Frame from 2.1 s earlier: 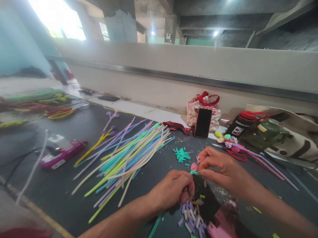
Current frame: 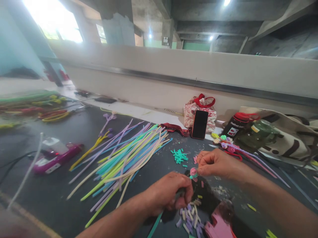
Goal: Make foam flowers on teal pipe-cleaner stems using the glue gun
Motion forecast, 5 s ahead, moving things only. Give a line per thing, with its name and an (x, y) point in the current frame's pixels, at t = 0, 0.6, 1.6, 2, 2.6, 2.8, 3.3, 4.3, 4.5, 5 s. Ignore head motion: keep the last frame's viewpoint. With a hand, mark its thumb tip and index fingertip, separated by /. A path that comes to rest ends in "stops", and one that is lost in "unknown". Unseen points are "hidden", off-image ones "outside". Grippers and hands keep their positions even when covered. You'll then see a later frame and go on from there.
teal pipe-cleaner stem with pink flower: (176, 194) (181, 176) (183, 181) (184, 183) (191, 190) (191, 187) (195, 191) (184, 189) (183, 188) (178, 188)
short teal leaf piece: (192, 177) (193, 165) (200, 174) (200, 176) (202, 183) (201, 180) (204, 184) hidden hidden hidden
short pink petal piece: hidden hidden (186, 170) (185, 173) (190, 183) (191, 180) (194, 184) stops
left hand: (191, 186)/(190, 202) (186, 171)/(189, 191) (190, 182)/(182, 196) (190, 184)/(181, 195) (190, 191)/(187, 204) (188, 187)/(186, 200) (190, 190)/(185, 202) (190, 189)/(184, 197) (189, 191)/(184, 197) (190, 192)/(183, 198)
right hand: (196, 173)/(206, 180) (199, 168)/(199, 171) (196, 176)/(198, 183) (196, 180)/(198, 187) (199, 181)/(191, 186) (200, 180)/(192, 181) (202, 180)/(197, 189) (211, 199)/(198, 185) (207, 192)/(198, 182) (197, 179)/(200, 188)

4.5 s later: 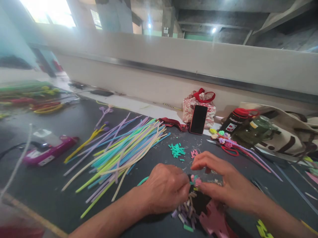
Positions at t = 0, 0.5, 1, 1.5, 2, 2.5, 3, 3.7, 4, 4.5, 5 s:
teal pipe-cleaner stem with pink flower: (179, 182) (174, 182) (175, 184) (171, 168) (155, 172) (161, 180) (160, 180) (163, 182) (165, 183) (163, 181) (167, 167)
short teal leaf piece: hidden hidden hidden (197, 162) (197, 162) (188, 166) (186, 166) (189, 165) (185, 162) (178, 158) (205, 169)
short pink petal piece: (193, 178) (191, 178) (190, 178) (204, 158) (198, 159) (192, 161) (191, 158) (198, 154) hidden hidden hidden
left hand: (185, 184)/(180, 191) (185, 186)/(179, 191) (186, 188)/(178, 193) (179, 170)/(174, 179) (175, 152)/(173, 153) (187, 173)/(186, 166) (187, 171)/(183, 172) (189, 168)/(183, 172) (188, 167)/(174, 172) (183, 160)/(180, 164) (185, 167)/(179, 167)
right hand: (202, 186)/(194, 176) (194, 173)/(196, 182) (191, 171)/(195, 182) (204, 154)/(202, 155) (198, 156)/(194, 156) (193, 156)/(193, 163) (192, 154)/(192, 161) (202, 156)/(201, 157) (192, 164)/(190, 164) (184, 161)/(182, 174) (191, 163)/(186, 170)

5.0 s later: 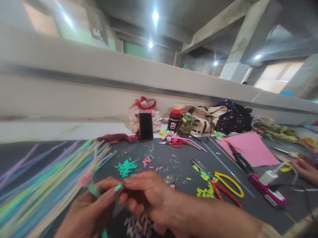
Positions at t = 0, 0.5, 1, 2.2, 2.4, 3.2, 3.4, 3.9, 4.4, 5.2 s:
teal pipe-cleaner stem with pink flower: (98, 202) (93, 234) (98, 230) (91, 235) (93, 230) (113, 217) stops
short teal leaf piece: (119, 188) (100, 201) (102, 199) (134, 176) (137, 175) (130, 188) (121, 199) (124, 201) (124, 199) (123, 198)
left hand: (124, 188)/(119, 191) (123, 192)/(124, 193) (126, 192)/(122, 198) (119, 180)/(128, 193) (124, 184)/(132, 197) (132, 198)/(139, 201) (134, 198)/(139, 202) (133, 199)/(140, 196) (133, 197)/(138, 198) (130, 197)/(134, 202)
right hand: (124, 182)/(121, 192) (125, 189)/(126, 204) (130, 188)/(127, 207) (146, 171)/(151, 176) (149, 170)/(155, 173) (149, 182)/(151, 186) (145, 189)/(145, 194) (147, 188)/(148, 195) (148, 188)/(148, 195) (145, 190)/(146, 194)

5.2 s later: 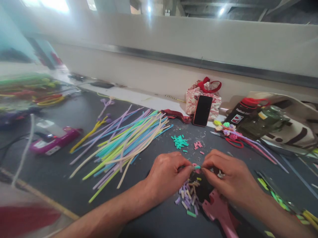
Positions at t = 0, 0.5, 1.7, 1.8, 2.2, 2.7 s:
teal pipe-cleaner stem with pink flower: (175, 173) (173, 170) (164, 167) (163, 166) (166, 175) (165, 179)
short teal leaf piece: (197, 167) (196, 162) (193, 155) (193, 154) (192, 152) (193, 159)
left hand: (189, 167)/(191, 173) (187, 162)/(192, 168) (186, 156)/(190, 161) (186, 155)/(190, 160) (191, 154)/(187, 164) (191, 158)/(183, 172)
right hand: (204, 170)/(203, 174) (206, 168)/(199, 164) (209, 167)/(199, 157) (211, 165)/(201, 155) (196, 167)/(191, 146) (196, 163)/(184, 144)

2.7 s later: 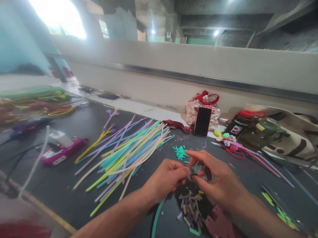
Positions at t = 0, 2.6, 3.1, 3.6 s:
teal pipe-cleaner stem with pink flower: (168, 190) (181, 190) stops
left hand: (193, 169)/(185, 183) (195, 175)/(190, 179) stops

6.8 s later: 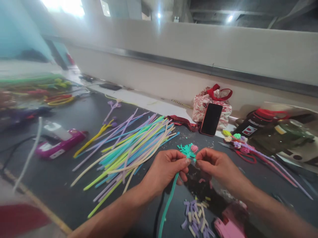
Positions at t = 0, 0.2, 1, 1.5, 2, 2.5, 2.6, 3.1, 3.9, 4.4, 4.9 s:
teal pipe-cleaner stem with pink flower: (175, 182) (177, 183) (175, 184) (174, 183) (165, 179) (169, 179) (168, 178) (169, 179) (172, 179) stops
short teal leaf piece: (193, 159) (191, 160) (192, 162) (192, 161) (205, 162) (208, 169) (205, 170) (203, 167) stops
left hand: (194, 161)/(188, 165) (194, 161)/(189, 167) (193, 161)/(189, 168) (192, 160)/(188, 166) (189, 156)/(188, 165) (188, 169)/(192, 175) (187, 169)/(192, 174) (188, 170)/(193, 176) (189, 173)/(194, 179) stops
right hand: (197, 161)/(197, 165) (195, 165)/(196, 168) (193, 162)/(194, 171) (195, 159)/(192, 168) (208, 162)/(206, 166) (213, 171)/(214, 177) (210, 171)/(211, 178) (208, 172)/(207, 179) (207, 170)/(207, 179) (207, 171)/(205, 174) (207, 170)/(205, 174)

